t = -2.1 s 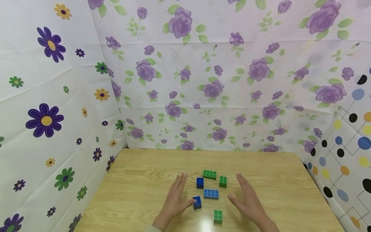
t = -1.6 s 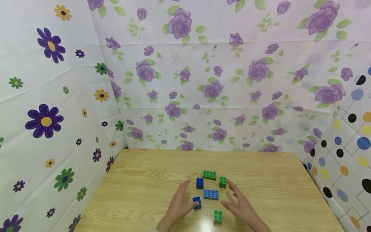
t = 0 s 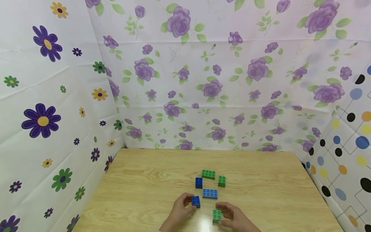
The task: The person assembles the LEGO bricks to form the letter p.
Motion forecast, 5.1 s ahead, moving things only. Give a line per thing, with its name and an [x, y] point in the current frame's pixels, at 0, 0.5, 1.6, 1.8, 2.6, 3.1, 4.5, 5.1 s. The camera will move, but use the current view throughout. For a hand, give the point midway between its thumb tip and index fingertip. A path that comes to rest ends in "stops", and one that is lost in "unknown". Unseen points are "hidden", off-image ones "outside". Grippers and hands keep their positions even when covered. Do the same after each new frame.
green square brick: [217, 216] [217, 216] [215, 208] [213, 207] [209, 205] [208, 205] [209, 206] [208, 208]
dark blue square brick: [196, 202] [196, 202] [196, 202] [196, 202] [196, 202] [196, 201] [204, 200] [206, 201]
left hand: [193, 199] [193, 200] [193, 200] [193, 200] [193, 199] [193, 198] [201, 195] [203, 197]
right hand: [214, 209] [215, 212] [213, 203] [211, 202] [207, 201] stops

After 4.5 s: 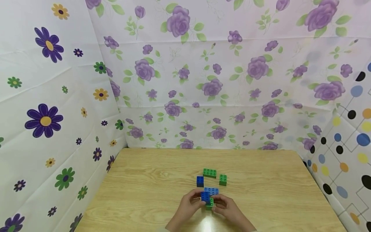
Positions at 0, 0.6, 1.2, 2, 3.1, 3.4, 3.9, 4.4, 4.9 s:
right hand: [208, 200] [208, 200] [208, 200] [208, 200] [209, 200] [209, 200] [209, 200] [213, 198] [214, 187]

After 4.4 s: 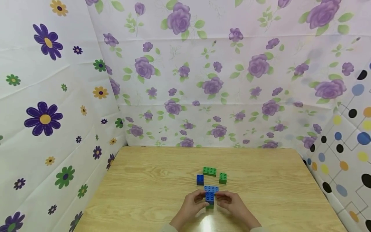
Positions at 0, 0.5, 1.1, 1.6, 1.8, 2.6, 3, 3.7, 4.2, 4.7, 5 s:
light blue long brick: [212, 189] [212, 189] [212, 189] [212, 189] [213, 189] [221, 189] [225, 189] [218, 193] [214, 194] stops
right hand: [213, 196] [214, 185] [211, 186] [211, 188] [211, 188] [219, 187] [223, 186] [217, 189] [213, 190] [212, 191] [210, 190]

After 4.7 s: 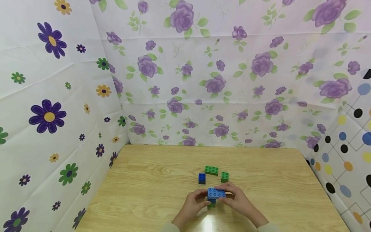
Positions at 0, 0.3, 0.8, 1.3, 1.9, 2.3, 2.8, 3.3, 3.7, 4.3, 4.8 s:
right hand: [214, 190] [212, 189] [211, 190] [210, 190] [209, 190] [209, 190] [209, 190] [210, 180] [209, 172] [203, 172] [200, 175]

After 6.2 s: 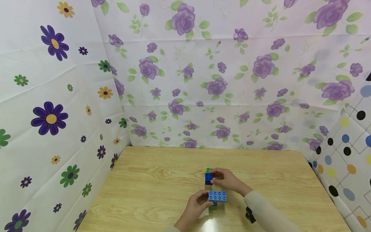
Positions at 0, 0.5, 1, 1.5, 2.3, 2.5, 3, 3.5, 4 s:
dark blue square brick: [209, 179] [212, 178] [214, 183] [215, 191] stops
right hand: [207, 174] [210, 174] [212, 178] [213, 185] [212, 187] stops

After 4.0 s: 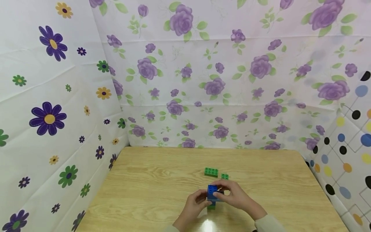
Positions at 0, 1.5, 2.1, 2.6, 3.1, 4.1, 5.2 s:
right hand: [209, 186] [209, 187] [209, 187] [214, 179] [222, 169] [222, 175] [223, 174]

